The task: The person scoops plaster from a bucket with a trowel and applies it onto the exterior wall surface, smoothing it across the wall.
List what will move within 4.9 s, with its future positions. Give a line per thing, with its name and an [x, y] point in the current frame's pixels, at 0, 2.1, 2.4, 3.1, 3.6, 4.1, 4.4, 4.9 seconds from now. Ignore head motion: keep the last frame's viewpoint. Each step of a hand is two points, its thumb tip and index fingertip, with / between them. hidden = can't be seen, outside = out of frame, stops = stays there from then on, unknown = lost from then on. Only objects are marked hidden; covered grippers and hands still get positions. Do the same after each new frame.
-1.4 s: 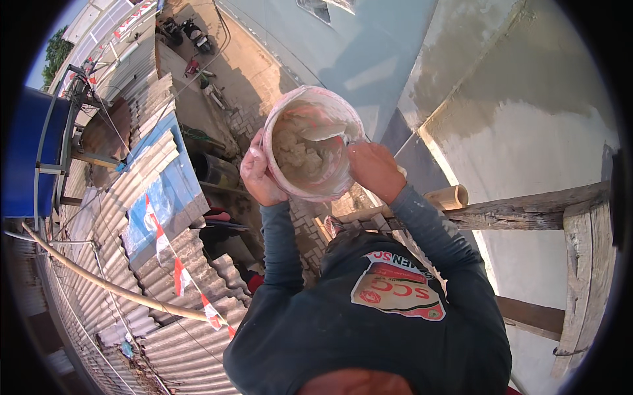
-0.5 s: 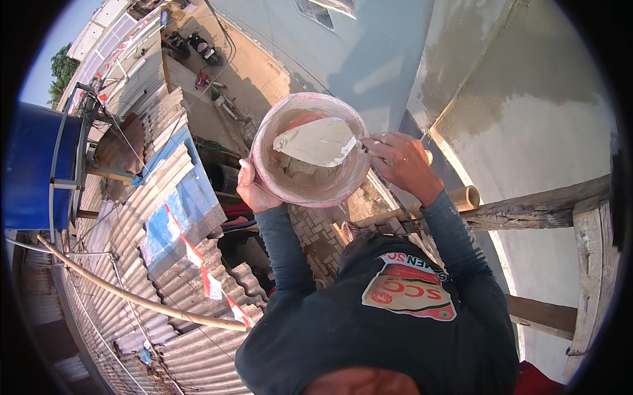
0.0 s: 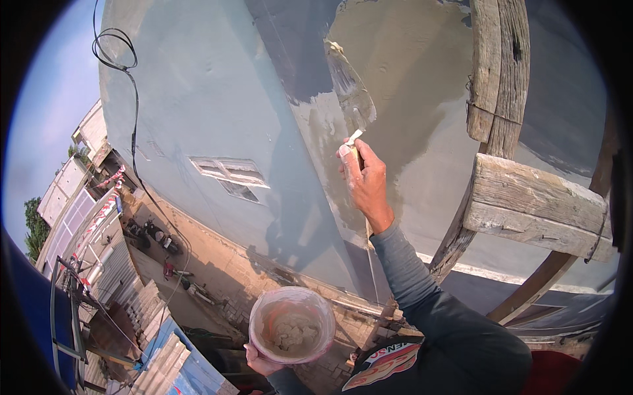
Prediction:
pink plaster bucket: [292, 325] [301, 343] [299, 348] [303, 345] [300, 343] [302, 344] [303, 347] [293, 335]
pointed trowel with wooden handle: [359, 118] [359, 106] [356, 90] [347, 103] [361, 115] [347, 151] [346, 128] [311, 235]
left hand: [244, 346]/[255, 331] [261, 359]/[268, 349] [261, 365]/[266, 352] [265, 360]/[272, 348] [263, 360]/[268, 347] [265, 359]/[270, 346] [263, 364]/[270, 350] [254, 354]/[257, 342]
right hand: [343, 155]/[343, 149] [359, 125]/[354, 135] [358, 105]/[352, 117] [353, 122]/[344, 135] [366, 130]/[360, 144] [361, 156]/[354, 172] [353, 144]/[345, 157] [330, 241]/[330, 254]

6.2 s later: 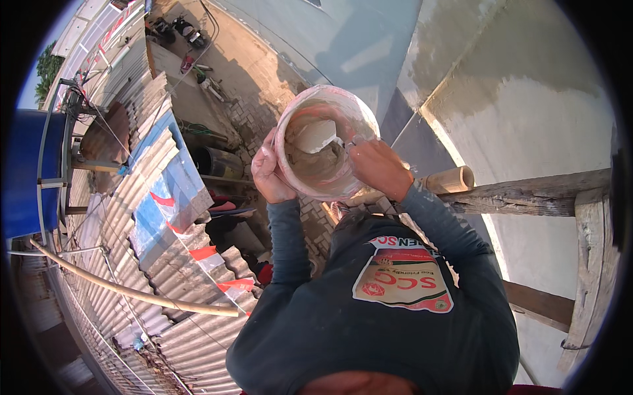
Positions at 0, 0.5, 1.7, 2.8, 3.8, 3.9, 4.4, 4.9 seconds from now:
pink plaster bucket: [324, 143] [322, 137] [290, 168] [296, 180] [301, 179] [301, 177] [300, 183] [303, 174]
pointed trowel with wooden handle: [329, 139] [370, 121] outside [469, 7] [443, 38] [435, 39] [459, 39] [427, 57]
left hand: [263, 145]/[278, 127] [249, 149]/[269, 132] [232, 182]/[250, 166] [247, 189]/[260, 177] [253, 184]/[265, 172] [252, 182]/[264, 171] [250, 190]/[261, 179] [255, 179]/[266, 168]
right hand: [358, 161]/[358, 158] [389, 153]/[392, 135] [490, 8]/[471, 8] [478, 23]/[459, 29] [454, 54]/[436, 60] [449, 56]/[429, 63] [464, 52]/[446, 57] [437, 70]/[420, 76]

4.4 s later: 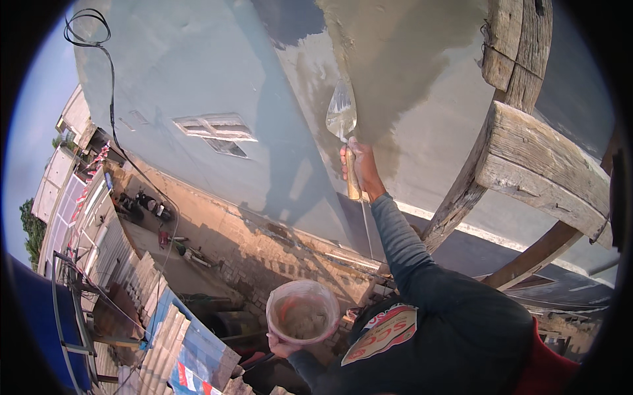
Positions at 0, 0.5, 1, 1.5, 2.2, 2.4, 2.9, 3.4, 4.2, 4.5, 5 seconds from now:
pink plaster bucket: [303, 312] [301, 304] [303, 310] [301, 329] [305, 312] [305, 316] [302, 322] [304, 321] stops
pointed trowel with wooden handle: [343, 131] [332, 164] [348, 152] [346, 141] [344, 150] [344, 151] [346, 143] [349, 162] [349, 168] [352, 161] [346, 174]
left hand: [265, 334]/[270, 323] [264, 325]/[269, 313] [267, 329]/[272, 315] [268, 350]/[273, 339] [269, 334]/[274, 319] [269, 338]/[274, 324] [269, 344]/[272, 332] [271, 344]/[275, 332] [270, 338]/[274, 325] unknown
right hand: [353, 139]/[344, 154] [345, 168]/[335, 182] [348, 166]/[336, 174] [347, 153]/[337, 159] [352, 157]/[343, 169] [352, 158]/[344, 169] [356, 149]/[348, 163] [356, 168]/[350, 179] [357, 174]/[348, 187] [359, 165]/[351, 179] [352, 178]/[346, 189]

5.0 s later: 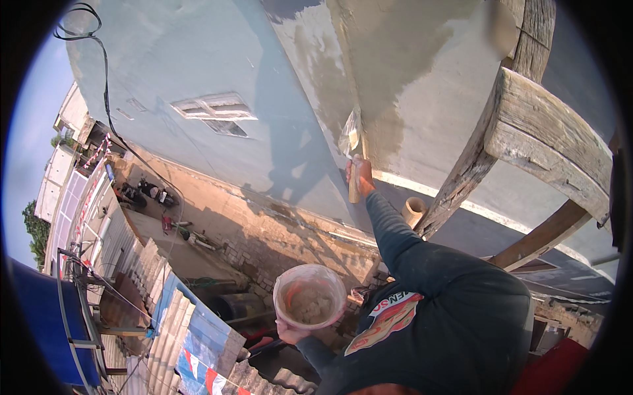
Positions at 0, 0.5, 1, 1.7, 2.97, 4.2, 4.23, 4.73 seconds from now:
pink plaster bucket: [310, 297] [312, 296] [311, 290] [312, 289] [316, 271] [316, 306] [316, 306] [316, 297]
pointed trowel with wooden handle: [348, 149] [341, 146] [355, 154] [345, 154] [494, 229] [376, 176] [375, 176] [385, 152]
left hand: [276, 319]/[279, 307] [276, 319]/[281, 307] [276, 314]/[280, 300] [277, 311]/[282, 298] [278, 291]/[283, 278] [280, 334]/[286, 323] [280, 334]/[286, 323] [279, 324]/[284, 312]
right hand: [355, 154]/[349, 165] [350, 156]/[340, 167] [360, 156]/[352, 168] [355, 160]/[346, 168] [485, 246]/[484, 250] [382, 187]/[385, 186] [382, 187]/[384, 185] [389, 168]/[392, 168]

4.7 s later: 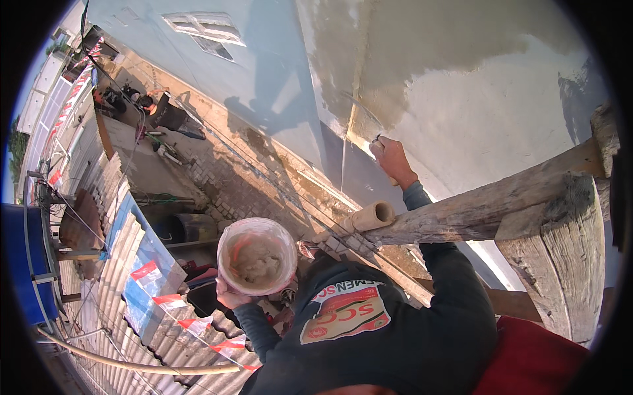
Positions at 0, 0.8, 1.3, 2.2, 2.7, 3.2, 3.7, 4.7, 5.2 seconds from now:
pink plaster bucket: [257, 257] [256, 262] [253, 262] [257, 263] [261, 268] [267, 267] [268, 281] [271, 276] [273, 268]
pointed trowel with wooden handle: [376, 126] [361, 147] [363, 146] [361, 136] [365, 149] [366, 154] [356, 148] [369, 160] [371, 152]
left hand: [215, 278]/[222, 265] [215, 286]/[221, 273] [213, 288]/[218, 277] [219, 288]/[225, 277] [224, 292]/[229, 281] [229, 292]/[233, 279] [232, 308]/[236, 296] [236, 301]/[239, 290] [237, 293]/[241, 282]
right hand: [373, 146]/[378, 146] [363, 163]/[368, 162] [363, 159]/[369, 162] [363, 149]/[368, 151] [365, 168]/[370, 164] [368, 164]/[365, 172] [359, 161]/[353, 168] [363, 175]/[367, 177] [372, 174]/[377, 170]

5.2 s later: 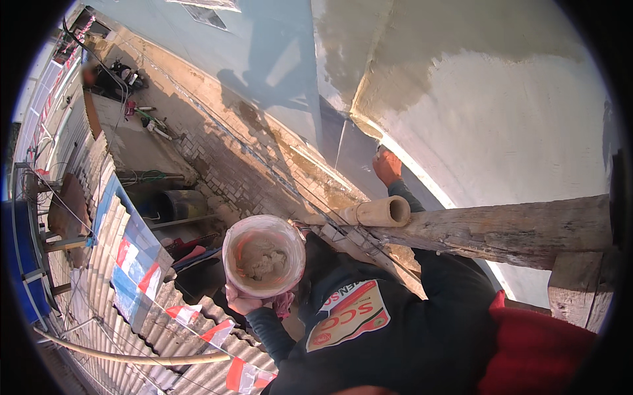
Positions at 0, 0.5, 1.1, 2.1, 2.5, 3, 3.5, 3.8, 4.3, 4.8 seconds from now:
pink plaster bucket: [264, 257] [263, 259] [264, 252] [262, 228] stops
pointed trowel with wooden handle: [376, 135] [375, 132] [380, 132] [435, 87] [409, 109] [407, 113] [407, 112] [414, 109] [408, 116] [423, 109]
left hand: [226, 284]/[230, 272] [227, 285]/[230, 272] [227, 277]/[231, 262] [220, 243]/[224, 225] [219, 244]/[223, 229] [220, 254]/[225, 235] [222, 249]/[227, 232] stops
right hand: [375, 158]/[380, 155] [376, 149]/[381, 147] [382, 146]/[387, 142] [424, 119]/[426, 127] [409, 127]/[408, 138] [403, 137]/[408, 140] [404, 135]/[409, 138] [411, 131]/[416, 134] [402, 135]/[408, 139] [412, 131]/[418, 137]

